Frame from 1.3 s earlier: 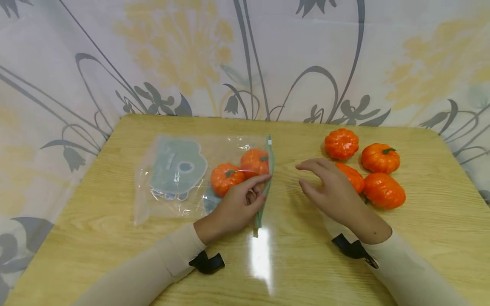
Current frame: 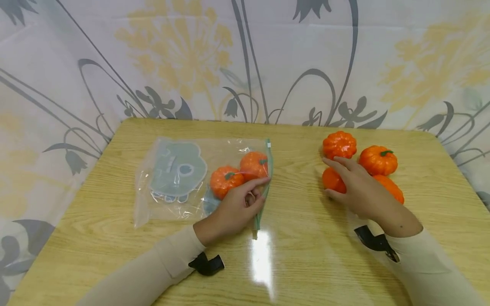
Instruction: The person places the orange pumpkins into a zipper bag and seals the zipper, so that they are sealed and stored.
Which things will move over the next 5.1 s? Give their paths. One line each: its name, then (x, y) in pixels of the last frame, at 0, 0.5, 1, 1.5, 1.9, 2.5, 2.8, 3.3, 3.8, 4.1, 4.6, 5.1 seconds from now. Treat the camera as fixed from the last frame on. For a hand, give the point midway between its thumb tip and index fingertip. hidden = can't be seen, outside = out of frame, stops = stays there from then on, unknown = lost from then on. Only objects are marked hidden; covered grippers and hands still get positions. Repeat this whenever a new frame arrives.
clear zipper bag with green seal: (205, 182) (205, 182) (205, 181) (205, 181) (204, 181) (206, 182) (208, 183) (210, 184) (211, 183) (212, 183) stops
small orange pumpkin: (338, 180) (329, 181) (321, 182) (319, 180) (316, 178) (313, 178) (310, 180) (306, 184) (303, 186) (300, 187) (297, 190) (296, 191)
left hand: (270, 189) (270, 189) (270, 190) (270, 190) (270, 191) (272, 191) (273, 193) (274, 193) (273, 194) (274, 194) (277, 196) (277, 197)
right hand: (325, 176) (318, 178) (311, 180) (309, 176) (311, 172) (309, 170) (306, 173) (303, 173) (302, 172) (301, 174) (297, 176) (296, 177)

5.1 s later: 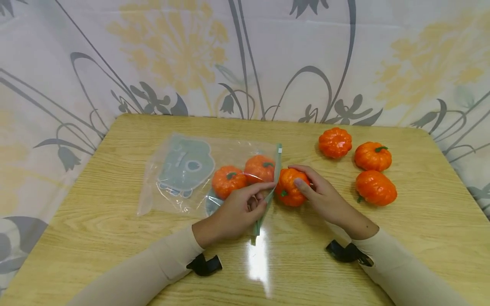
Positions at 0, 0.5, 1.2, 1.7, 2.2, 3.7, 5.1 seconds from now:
small orange pumpkin: (292, 187) (291, 187) (289, 187) (286, 186) (285, 186) (278, 183) (276, 184)

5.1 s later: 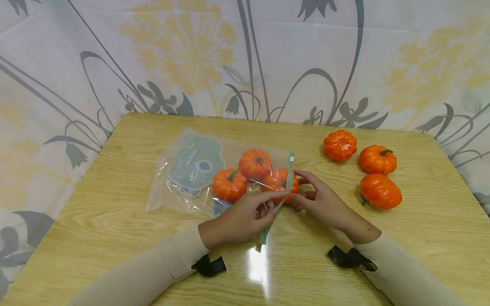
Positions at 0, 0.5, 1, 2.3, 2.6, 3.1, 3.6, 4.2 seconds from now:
small orange pumpkin: (281, 185) (279, 185) (277, 185) (265, 179) stops
right hand: (291, 181) (292, 183) (290, 183) (293, 184) (296, 182) (307, 175) (318, 168) (329, 154)

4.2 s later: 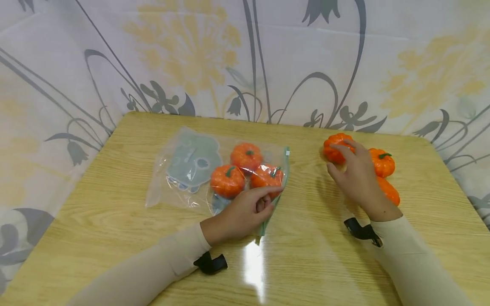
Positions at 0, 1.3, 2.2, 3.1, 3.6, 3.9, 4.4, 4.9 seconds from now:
small orange pumpkin: (338, 149) (338, 149) (331, 152) (310, 168) (303, 175) (302, 177) (297, 179) (297, 179)
right hand: (330, 156) (337, 138) (326, 148) (307, 164) (303, 172) (302, 174) stops

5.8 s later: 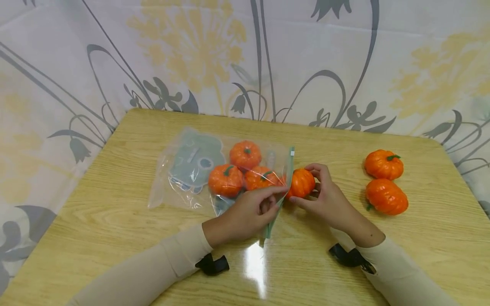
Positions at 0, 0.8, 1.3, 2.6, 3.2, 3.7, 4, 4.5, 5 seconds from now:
small orange pumpkin: (299, 184) (296, 185) (294, 182) (286, 181) (284, 180) (280, 179) (278, 179) (275, 178) (272, 176)

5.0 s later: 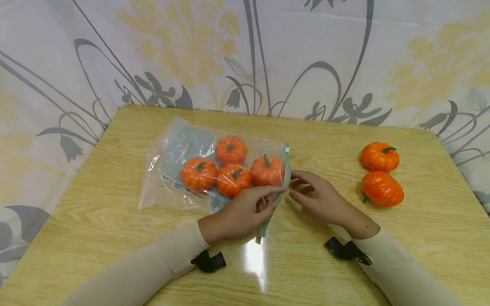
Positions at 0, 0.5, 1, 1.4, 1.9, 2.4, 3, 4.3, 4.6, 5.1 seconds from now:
small orange pumpkin: (382, 189) (382, 189) (382, 189) (382, 189) (382, 189) (382, 189) (382, 189) (382, 189) (382, 189) (372, 190)
right hand: (288, 182) (293, 180) (299, 178) (312, 177) (320, 176) (335, 167) (342, 163) (377, 159) (372, 162) (350, 170)

